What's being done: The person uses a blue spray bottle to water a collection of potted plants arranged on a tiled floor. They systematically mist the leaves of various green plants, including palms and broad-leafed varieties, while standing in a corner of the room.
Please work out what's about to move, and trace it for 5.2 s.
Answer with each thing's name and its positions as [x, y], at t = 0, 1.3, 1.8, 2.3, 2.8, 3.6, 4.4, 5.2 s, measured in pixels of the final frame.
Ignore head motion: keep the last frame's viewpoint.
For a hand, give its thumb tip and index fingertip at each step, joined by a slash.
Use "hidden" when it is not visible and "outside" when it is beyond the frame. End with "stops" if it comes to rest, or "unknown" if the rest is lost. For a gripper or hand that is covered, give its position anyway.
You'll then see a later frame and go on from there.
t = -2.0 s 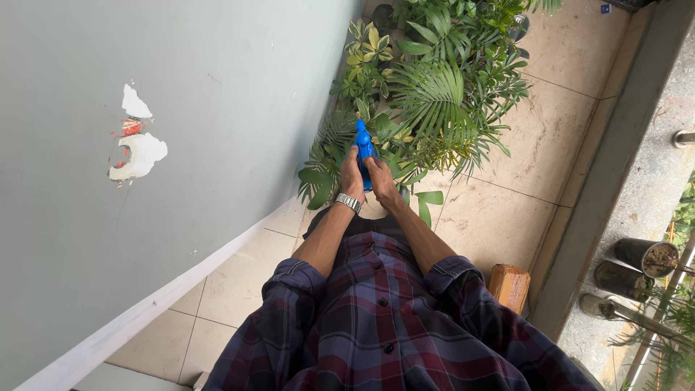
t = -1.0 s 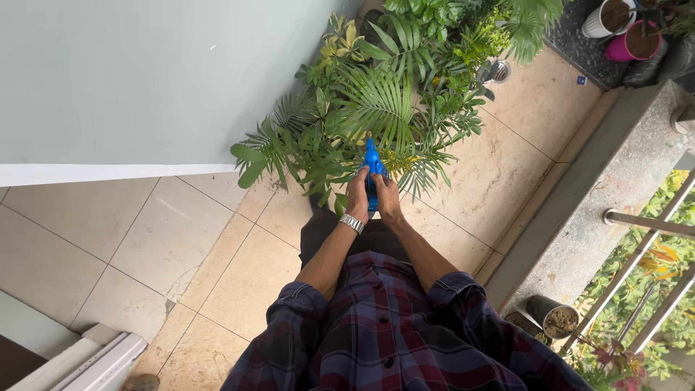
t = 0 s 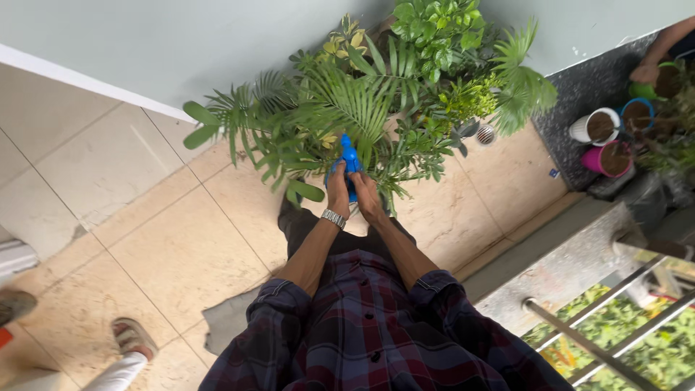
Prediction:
blue spray bottle: [350, 172] [379, 163] [398, 155] [400, 156] [386, 158] [360, 158] [349, 161] [335, 174]
left hand: [340, 164]/[348, 165] [372, 156]/[378, 167] [386, 156]/[398, 160] [389, 154]/[396, 157] [375, 155]/[382, 157] [347, 154]/[359, 152] [336, 157]/[346, 158] [320, 172]/[335, 173]
right hand: [355, 173]/[349, 176] [384, 160]/[378, 170] [402, 155]/[399, 165] [402, 154]/[399, 163] [391, 153]/[385, 163] [361, 155]/[362, 165] [351, 160]/[353, 171] [333, 171]/[333, 180]

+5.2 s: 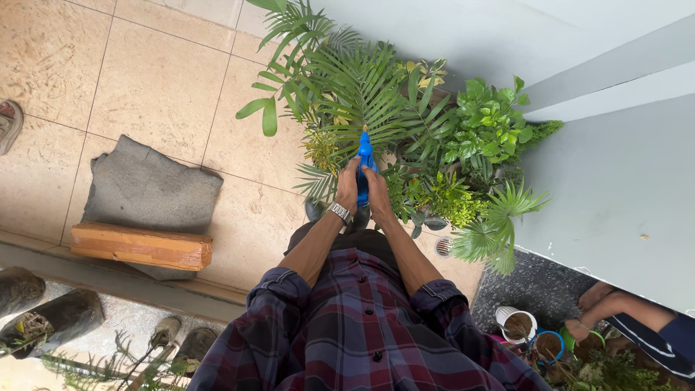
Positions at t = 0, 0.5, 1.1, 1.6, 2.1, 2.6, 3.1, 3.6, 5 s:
blue spray bottle: [364, 171] [349, 135] [320, 102] [320, 95] [322, 93] [325, 108] [334, 123] [332, 117] [346, 100]
left hand: [356, 158]/[364, 168] [341, 121]/[344, 140] [317, 86]/[312, 103] [317, 70]/[318, 86] [325, 72]/[323, 94] [332, 91]/[322, 106] [342, 109]/[338, 118] [339, 105]/[339, 112] [352, 83]/[337, 97]
right hand: [366, 167]/[357, 172] [350, 133]/[341, 141] [326, 105]/[314, 108] [327, 96]/[319, 97] [329, 94]/[320, 95] [328, 115]/[322, 109] [339, 127]/[329, 122] [334, 119]/[323, 120] [351, 102]/[339, 101]

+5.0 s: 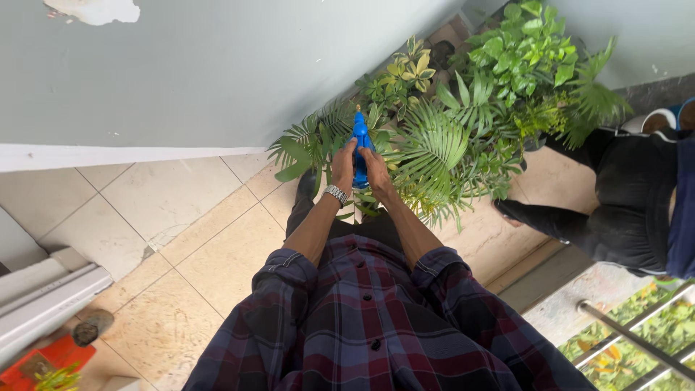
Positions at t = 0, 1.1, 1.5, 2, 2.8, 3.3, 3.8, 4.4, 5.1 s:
blue spray bottle: [361, 152] [367, 163] [365, 164] [373, 152] [360, 158] [376, 147] [375, 151] [374, 154] [373, 158]
left hand: [353, 138]/[353, 157] [363, 148]/[363, 163] [360, 148]/[362, 164] [380, 134]/[380, 150] [360, 138]/[355, 154] [377, 129]/[374, 140] [377, 132]/[373, 144] [378, 134]/[368, 148] [371, 134]/[369, 156]
right hand: [366, 150]/[357, 158] [371, 170]/[368, 158] [367, 173]/[364, 159] [384, 141]/[372, 148] [367, 150]/[354, 158] [386, 139]/[373, 152] [387, 143]/[371, 147] [379, 147]/[365, 152] [380, 157]/[365, 159]

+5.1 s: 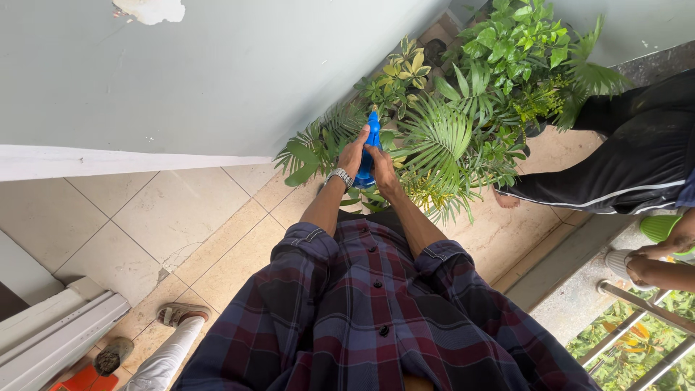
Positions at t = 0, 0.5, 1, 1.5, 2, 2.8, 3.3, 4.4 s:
blue spray bottle: [368, 151] [364, 157] [363, 156] [355, 164] [368, 151] [376, 145] [378, 145] [381, 136]
left hand: [365, 128]/[365, 151] [363, 134]/[361, 144] [355, 136]/[356, 137] [351, 143]/[353, 160] [365, 130]/[361, 142] [373, 118]/[368, 136] [375, 119]/[371, 141] [374, 115]/[375, 134]
right hand: [375, 149]/[361, 152] [371, 153]/[359, 158] [369, 154]/[359, 159] [357, 171]/[355, 157] [377, 145]/[368, 156] [385, 136]/[377, 149] [385, 137]/[378, 151] [385, 127]/[378, 140]

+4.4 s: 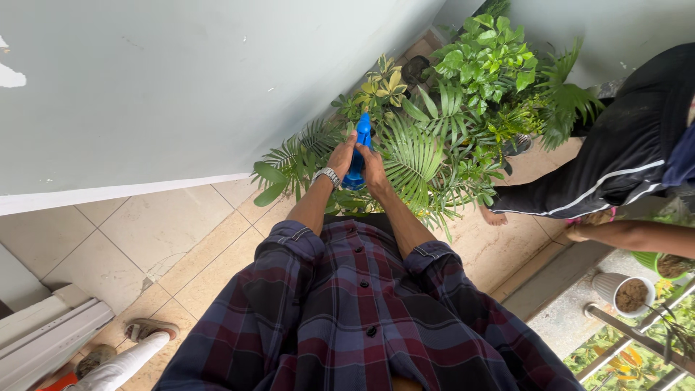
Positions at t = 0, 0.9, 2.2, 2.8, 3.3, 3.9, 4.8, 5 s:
blue spray bottle: [358, 153] [353, 156] [347, 151] [344, 165] [332, 174] [325, 186] [319, 183] [317, 180]
left hand: [352, 133]/[355, 152] [351, 142]/[353, 153] [348, 129]/[346, 145] [343, 147]/[339, 163] [331, 158]/[326, 172] [328, 180]/[326, 186] [316, 168]/[316, 179] [314, 167]/[316, 178]
right hand: [360, 146]/[354, 158] [357, 153]/[348, 156] [352, 140]/[338, 147] [347, 157]/[336, 165] [336, 167]/[325, 174] [328, 190]/[321, 191] [323, 183]/[316, 189] [324, 180]/[313, 184]

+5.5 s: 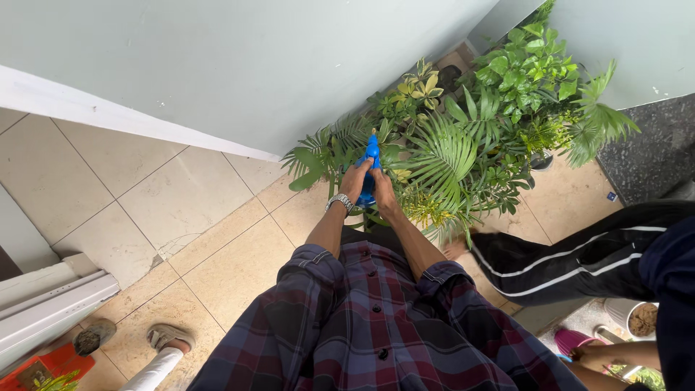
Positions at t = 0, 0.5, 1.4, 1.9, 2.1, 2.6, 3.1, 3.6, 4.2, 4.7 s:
blue spray bottle: [369, 172] [371, 165] [364, 157] [363, 160] [362, 157] [368, 155] [366, 158] [365, 158] [362, 171] [367, 169]
left hand: [370, 159]/[366, 170] [370, 153]/[364, 164] [363, 143]/[358, 157] [362, 146]/[361, 160] [360, 143]/[358, 155] [368, 138]/[363, 154] [364, 143]/[361, 157] [363, 143]/[360, 156] [360, 155]/[356, 167] [365, 155]/[361, 168]
right hand: [379, 168]/[362, 173] [377, 164]/[363, 169] [370, 153]/[357, 160] [368, 154]/[356, 159] [367, 152]/[357, 157] [374, 150]/[361, 154] [367, 153]/[363, 165] [369, 151]/[358, 159] [366, 165]/[355, 173] [369, 164]/[362, 173]

